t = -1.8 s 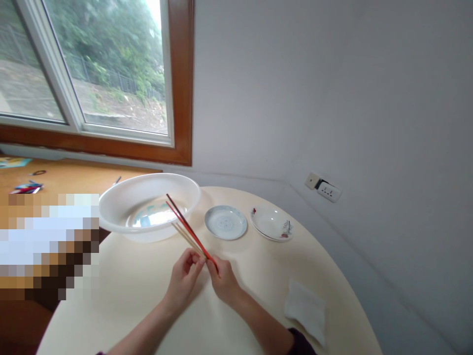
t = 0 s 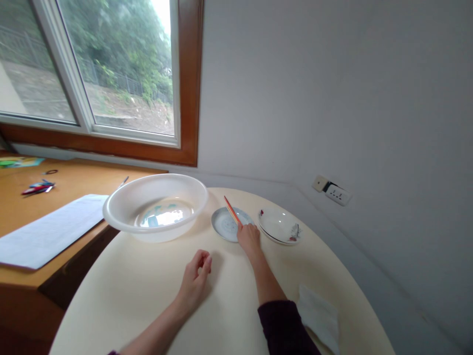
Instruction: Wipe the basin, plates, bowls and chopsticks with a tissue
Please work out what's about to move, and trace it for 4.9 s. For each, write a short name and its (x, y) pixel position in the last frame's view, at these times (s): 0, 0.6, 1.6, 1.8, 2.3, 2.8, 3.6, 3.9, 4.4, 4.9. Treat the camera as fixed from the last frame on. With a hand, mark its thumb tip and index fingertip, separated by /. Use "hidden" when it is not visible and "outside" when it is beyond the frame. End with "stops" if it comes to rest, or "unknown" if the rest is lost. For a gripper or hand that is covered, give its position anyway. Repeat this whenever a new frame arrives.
left hand: (212, 255)/(210, 267) (208, 254)/(210, 266) (212, 259)/(210, 266) (212, 262)/(207, 269) (212, 262)/(206, 270) (209, 259)/(202, 268) (194, 261)/(188, 269) (199, 273)/(187, 283) (197, 283)/(180, 297) (195, 283)/(179, 298)
right hand: (240, 224)/(243, 231) (239, 224)/(244, 230) (240, 222)/(243, 223) (239, 222)/(243, 220) (233, 227)/(233, 230) (228, 239)/(228, 242) (226, 264)/(229, 274) (222, 280)/(235, 290) (219, 289)/(237, 297) (228, 286)/(230, 290)

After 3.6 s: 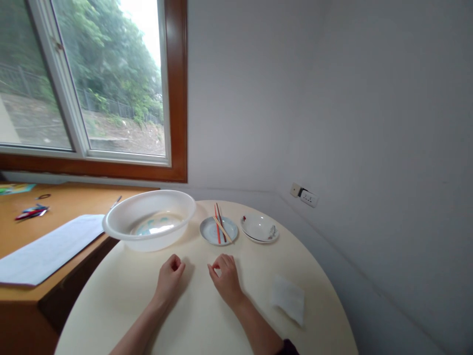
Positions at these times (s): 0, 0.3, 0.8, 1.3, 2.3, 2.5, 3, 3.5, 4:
left hand: (184, 263)/(178, 270) (188, 271)/(178, 281) (186, 278)/(172, 293) (184, 278)/(171, 294) (183, 280)/(180, 285) (182, 284)/(175, 292) (183, 286)/(176, 292) (189, 280)/(186, 285) (190, 279)/(186, 287)
right hand: (212, 263)/(214, 271) (209, 277)/(219, 283) (206, 284)/(221, 289) (213, 280)/(214, 284) (219, 289)/(220, 292) (218, 291)/(219, 293) (222, 297)/(224, 299) (219, 296)/(220, 299) (217, 291)/(216, 296)

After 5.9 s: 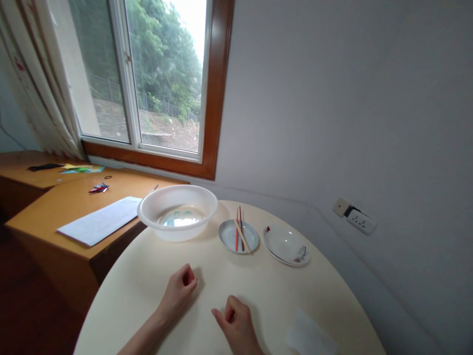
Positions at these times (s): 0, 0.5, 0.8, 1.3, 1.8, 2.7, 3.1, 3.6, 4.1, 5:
white tissue: (310, 337) (310, 337) (310, 337) (310, 337) (310, 337) (310, 337) (310, 337) (304, 334) (313, 307) hidden
left hand: (195, 278)/(190, 282) (199, 275)/(185, 285) (199, 275)/(184, 285) (192, 270)/(174, 283) (187, 265)/(173, 280) (186, 265)/(182, 274) stops
right hand: (215, 309)/(228, 322) (211, 319)/(229, 323) (210, 313)/(229, 318) (219, 307)/(228, 314) (218, 309)/(229, 318) (220, 301)/(223, 309) (249, 315)/(252, 329) outside/(303, 338) (325, 313)/(317, 307) (209, 241)/(203, 225)

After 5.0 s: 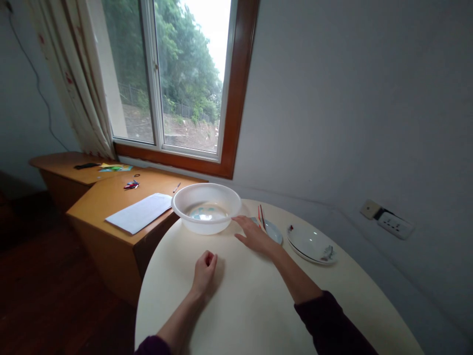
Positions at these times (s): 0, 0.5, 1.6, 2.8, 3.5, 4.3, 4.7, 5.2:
left hand: (217, 254)/(214, 264) (221, 257)/(216, 266) (225, 263)/(219, 271) (230, 271)/(227, 247) (238, 286)/(235, 259) (241, 291)/(239, 265) (242, 291)/(239, 268) (241, 287)/(239, 267)
right hand: (237, 235)/(231, 220) (291, 296)/(292, 298) (294, 298)/(298, 299) (277, 297)/(276, 271) (270, 301)/(270, 275) unknown

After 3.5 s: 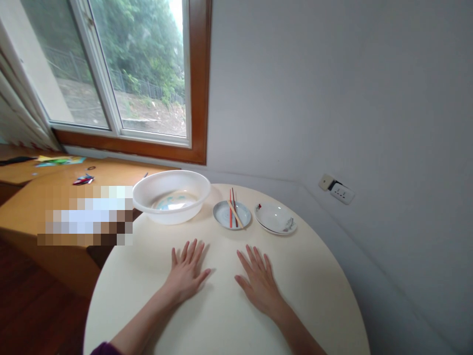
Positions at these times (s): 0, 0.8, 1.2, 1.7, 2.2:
left hand: (207, 268)/(204, 244) (210, 272)/(209, 248) (211, 272)/(209, 251) (209, 268)/(209, 250) (165, 211)/(163, 222)

